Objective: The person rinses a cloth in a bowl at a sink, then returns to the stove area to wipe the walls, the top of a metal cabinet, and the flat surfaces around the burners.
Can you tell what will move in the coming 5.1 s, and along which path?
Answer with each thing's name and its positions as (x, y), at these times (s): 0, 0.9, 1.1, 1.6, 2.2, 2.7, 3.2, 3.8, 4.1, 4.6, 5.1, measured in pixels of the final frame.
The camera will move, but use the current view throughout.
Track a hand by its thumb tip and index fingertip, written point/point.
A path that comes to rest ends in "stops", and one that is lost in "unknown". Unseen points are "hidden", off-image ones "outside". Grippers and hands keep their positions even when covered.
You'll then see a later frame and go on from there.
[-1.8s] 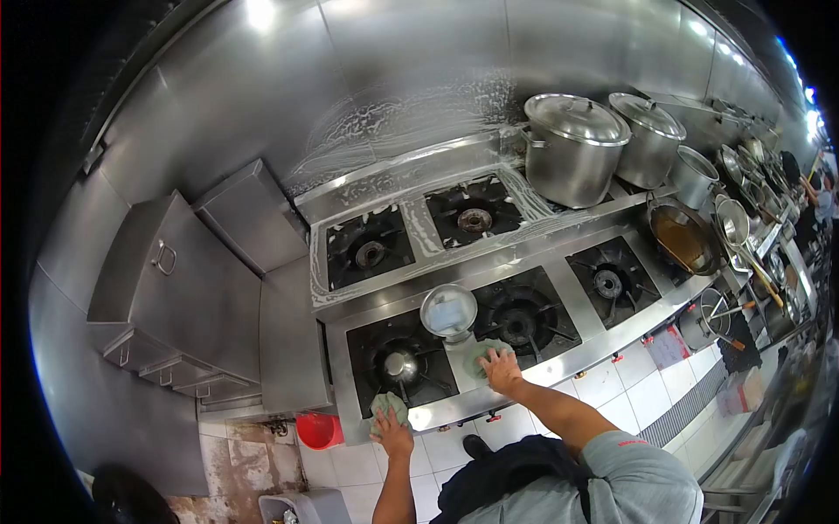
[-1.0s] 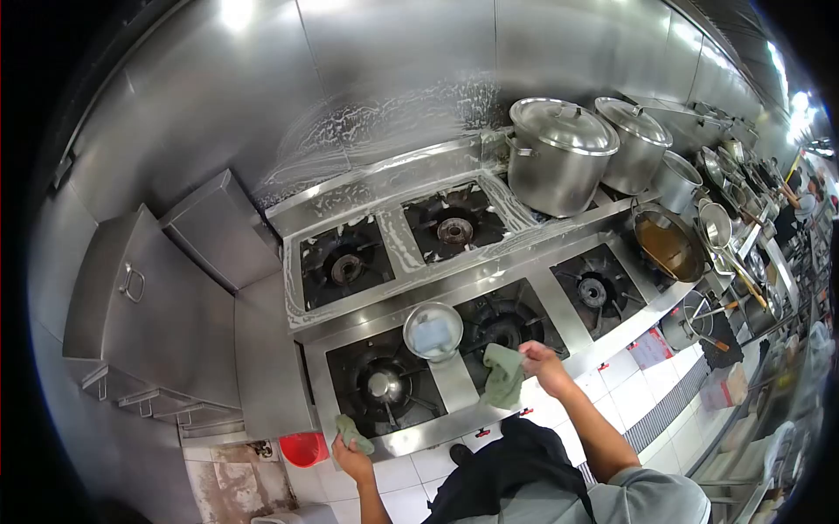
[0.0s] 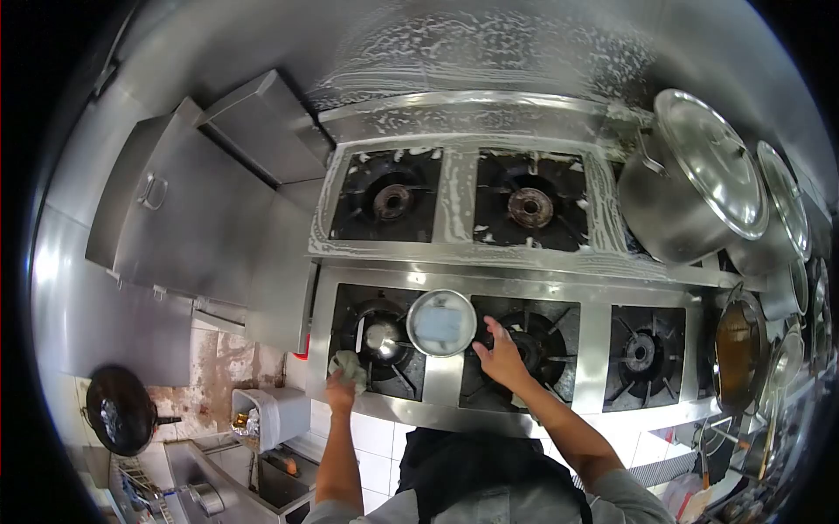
small steel bowl: (442, 324) (346, 428) (307, 490) outside outside outside outside outside outside outside outside
blue scouring sponge: (439, 325) (347, 431) (306, 496) outside outside outside outside outside outside outside outside
left hand: (352, 378)/(338, 367) (326, 453)/(321, 450) (309, 504)/(308, 505) outside outside outside outside outside outside outside outside
right hand: (477, 342)/(484, 319) (355, 425)/(349, 410) (303, 492)/(281, 485) outside outside outside outside outside outside outside outside

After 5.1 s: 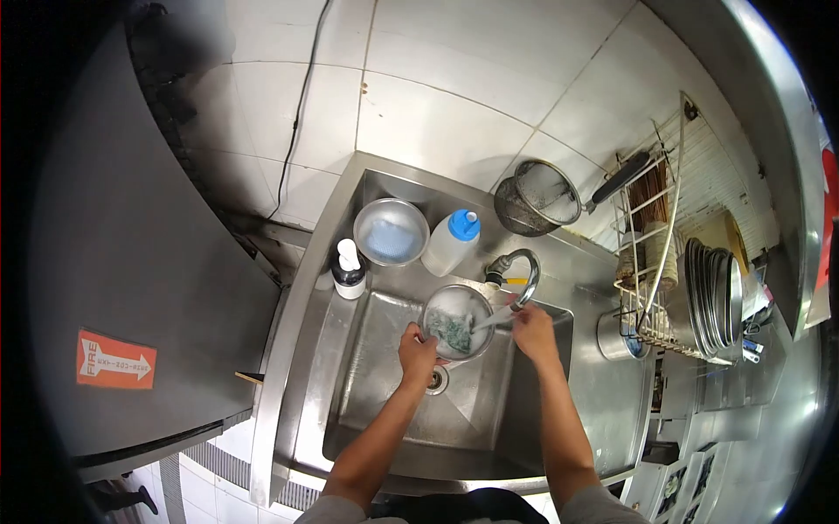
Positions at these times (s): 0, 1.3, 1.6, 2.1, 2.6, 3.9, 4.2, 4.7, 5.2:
small steel bowl: (458, 322) (427, 282) (431, 281) (424, 286) (424, 288) (425, 297) (437, 308) (432, 303) (418, 292)
blue scouring sponge: (452, 330) (424, 285) (422, 288) (419, 292) (422, 284) (423, 285) (432, 296) (437, 293) hidden
curved steel faucet spout: (532, 275) (509, 260) stops
left hand: (434, 334)/(424, 336) (404, 294)/(389, 294) (402, 295)/(398, 284) (403, 298)/(396, 284) (402, 303)/(396, 291) (403, 308)/(397, 297) (413, 319)/(408, 308) (409, 316)/(404, 306) (392, 295)/(389, 283)
right hand: (506, 315)/(502, 301) (425, 296)/(411, 282) (414, 273)/(421, 281) (408, 285)/(421, 284) (411, 232)/(403, 246) (444, 282)/(438, 280) (455, 285)/(445, 286) (451, 294)/(445, 296) (450, 271)/(437, 273)

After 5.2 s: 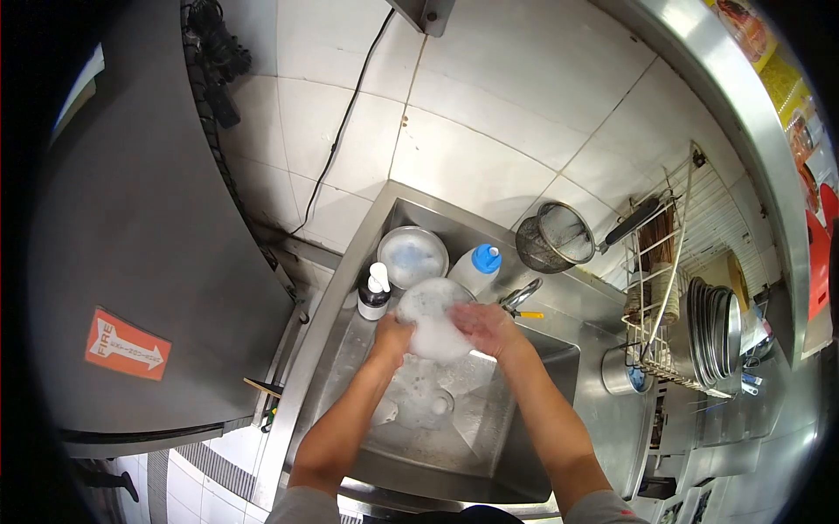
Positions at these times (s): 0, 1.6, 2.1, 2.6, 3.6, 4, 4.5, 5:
small steel bowl: (438, 318) (399, 424) hidden hidden outside stops
blue scouring sponge: hidden (394, 415) hidden hidden outside stops
left hand: (413, 319)/(411, 308) (368, 437)/(355, 422) unknown
right hand: (471, 301)/(458, 302) (495, 391)/(496, 385) unknown

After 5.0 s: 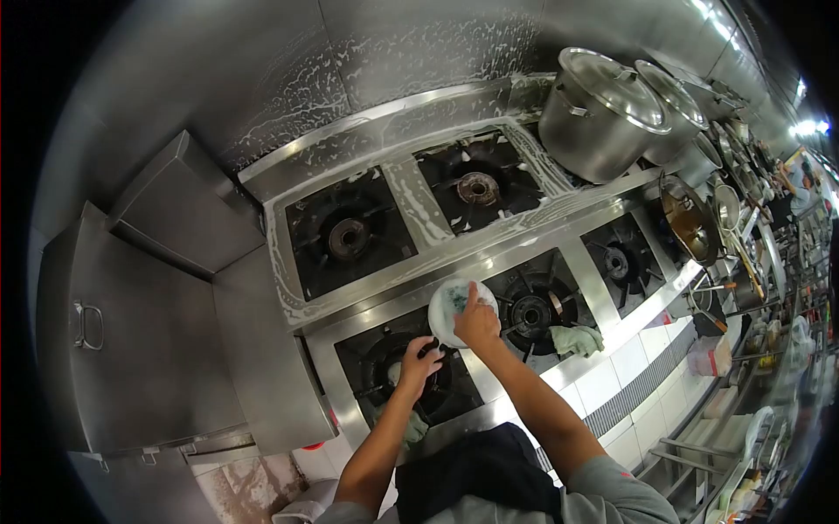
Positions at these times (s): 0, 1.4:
crumpled green cloth: (413, 427) (275, 366)
left hand: (436, 350)/(431, 339) (273, 361)/(266, 359)
right hand: (456, 317)/(477, 282) (456, 321)/(466, 295)

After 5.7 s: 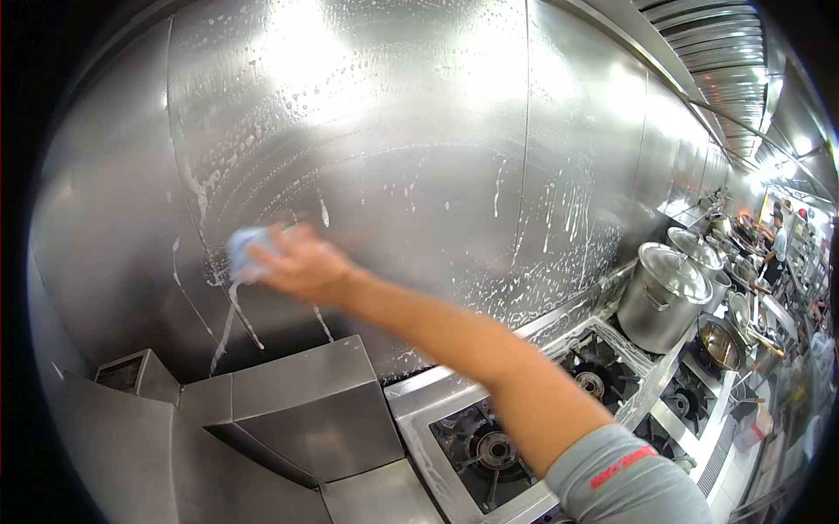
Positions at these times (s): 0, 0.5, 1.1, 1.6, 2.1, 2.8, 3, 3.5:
blue scouring sponge: hidden hidden (539, 246) (416, 309) (357, 332) (382, 372) (457, 340) (615, 429)

